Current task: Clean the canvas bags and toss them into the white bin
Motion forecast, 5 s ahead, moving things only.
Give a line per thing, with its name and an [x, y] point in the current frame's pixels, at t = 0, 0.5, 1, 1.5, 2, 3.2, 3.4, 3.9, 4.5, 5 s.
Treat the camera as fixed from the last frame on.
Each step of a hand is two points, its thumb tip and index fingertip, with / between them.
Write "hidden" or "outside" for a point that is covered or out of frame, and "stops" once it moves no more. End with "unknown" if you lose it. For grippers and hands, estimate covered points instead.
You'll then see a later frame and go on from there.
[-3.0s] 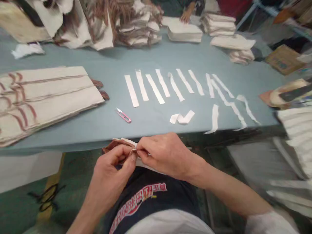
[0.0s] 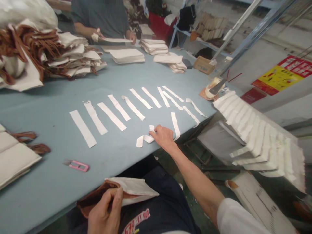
cream canvas bag with brown lining: [122, 193] [115, 204] [116, 229] outside outside outside outside outside [100, 232] [97, 229]
white fabric strip: [147, 138] [141, 143] [126, 190] [104, 204] [108, 207] [96, 215] [101, 205] [105, 225] [105, 225] [102, 216]
left hand: [120, 191]/[123, 200] [99, 202]/[103, 207] [96, 206]/[90, 203] [110, 216]/[108, 204] [111, 212]/[108, 221] [102, 214]/[106, 219] [84, 225]/[97, 202] [111, 231]/outside [95, 220]/[110, 223] [90, 218]/[103, 226]
right hand: [151, 132]/[154, 132] [140, 139]/[141, 143] [118, 180]/[121, 181] [110, 198]/[117, 198] [108, 220]/[105, 196] [90, 227]/[106, 211] [93, 210]/[110, 200] [108, 221]/[120, 220] [105, 220]/[116, 225] [101, 211]/[112, 217]

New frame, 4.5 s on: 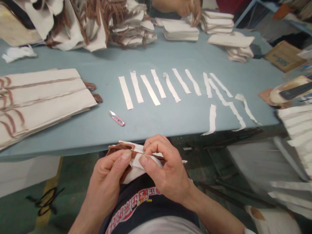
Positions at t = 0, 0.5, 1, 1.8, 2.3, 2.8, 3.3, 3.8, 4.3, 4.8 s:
cream canvas bag with brown lining: [134, 162] [131, 161] [132, 161] [135, 154] [141, 166] [135, 190] [131, 191] [136, 182] [141, 190] [138, 193]
white fabric strip: [138, 160] [135, 154] [141, 154] [145, 158] [144, 172] [132, 210] [124, 213] [130, 198] [146, 213] [144, 206]
left hand: [132, 153]/[138, 164] [128, 150]/[133, 163] [128, 151]/[135, 158] [136, 156]/[142, 157] [134, 153]/[138, 161] [122, 166]/[128, 174] [116, 169]/[129, 176] [116, 166]/[119, 148] [152, 192]/[97, 195] [118, 170]/[102, 185]
right hand: [141, 155]/[148, 164] [137, 150]/[143, 158] [138, 149]/[143, 153] [140, 150]/[144, 153] [137, 147]/[143, 151] [114, 174]/[125, 156] [105, 201]/[138, 168] [123, 166]/[141, 167] [135, 182]/[153, 187] [143, 170]/[142, 175]

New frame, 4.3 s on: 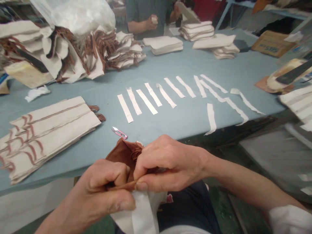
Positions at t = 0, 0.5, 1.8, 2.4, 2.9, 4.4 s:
cream canvas bag with brown lining: [139, 194] [140, 200] [134, 183] [153, 188] [166, 196] [128, 221]
white fabric strip: [144, 213] [147, 211] [141, 209] [145, 197] [159, 204] hidden
left hand: [143, 191]/[104, 204] [120, 179]/[110, 197] [127, 178]/[121, 195] [128, 158]/[133, 173] [144, 161]/[123, 181] outside/[92, 178]
right hand: [132, 187]/[150, 191] [144, 178]/[143, 182] [147, 171]/[145, 180] [146, 160]/[141, 167] [150, 162]/[148, 166] outside/[136, 198]

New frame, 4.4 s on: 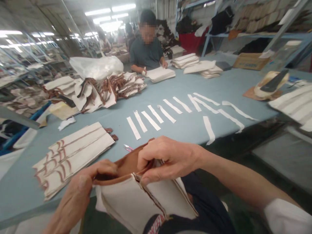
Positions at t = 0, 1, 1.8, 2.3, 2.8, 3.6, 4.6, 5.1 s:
cream canvas bag with brown lining: [144, 194] [166, 178] [160, 187] [156, 194] [148, 200] [157, 185] [159, 168] [161, 188]
left hand: [90, 174]/[118, 176] [142, 158]/[148, 163] [150, 161]/[150, 173] [149, 168]/[148, 178] [136, 173]/[137, 180] [139, 178]/[144, 174] [149, 176]/[149, 186] unknown
right hand: [138, 192]/[147, 180] [148, 167]/[152, 164] [153, 167]/[155, 165] [150, 170]/[152, 168] [144, 175]/[146, 173] [145, 178]/[148, 176] [158, 174]/[159, 174] [157, 156]/[157, 163]

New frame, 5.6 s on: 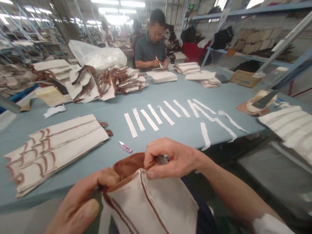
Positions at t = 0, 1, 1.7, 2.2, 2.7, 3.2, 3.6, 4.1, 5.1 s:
cream canvas bag with brown lining: [149, 200] [171, 193] [170, 194] [162, 198] [156, 196] [151, 191] [152, 191] [151, 194] [143, 196]
left hand: [107, 202]/[117, 194] [151, 171]/[147, 175] [153, 170]/[148, 179] [142, 173]/[139, 182] [137, 172]/[135, 183] [138, 168]/[131, 184] [137, 173]/[132, 185] [136, 176]/[130, 186] [136, 177]/[132, 187]
right hand: [143, 183]/[150, 175] [150, 173]/[152, 168] [151, 172]/[160, 168] [142, 172]/[149, 170] [136, 173]/[142, 172] [141, 171]/[144, 170] [137, 174]/[142, 174] [135, 173]/[139, 173] [136, 172]/[141, 174]

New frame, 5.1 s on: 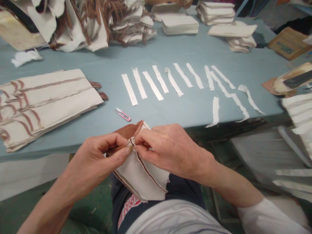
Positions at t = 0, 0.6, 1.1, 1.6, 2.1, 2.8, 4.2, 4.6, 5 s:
cream canvas bag with brown lining: [141, 168] [139, 169] [137, 169] [137, 168] [140, 169] [136, 180] [127, 178] [127, 177] [124, 176]
left hand: [134, 150]/[129, 158] [134, 152]/[129, 160] [134, 153]/[128, 160] [135, 148]/[134, 155] [128, 153]/[129, 159] [131, 154]/[130, 164] [127, 157]/[114, 163] [127, 156]/[116, 161] [123, 155]/[116, 165]
right hand: [134, 143]/[140, 145] [136, 146]/[140, 151] [136, 144]/[139, 148] [141, 148]/[141, 152] [131, 152]/[122, 142] [135, 151]/[139, 150] [122, 152]/[129, 151] [120, 150]/[129, 150] [121, 110]/[125, 114]

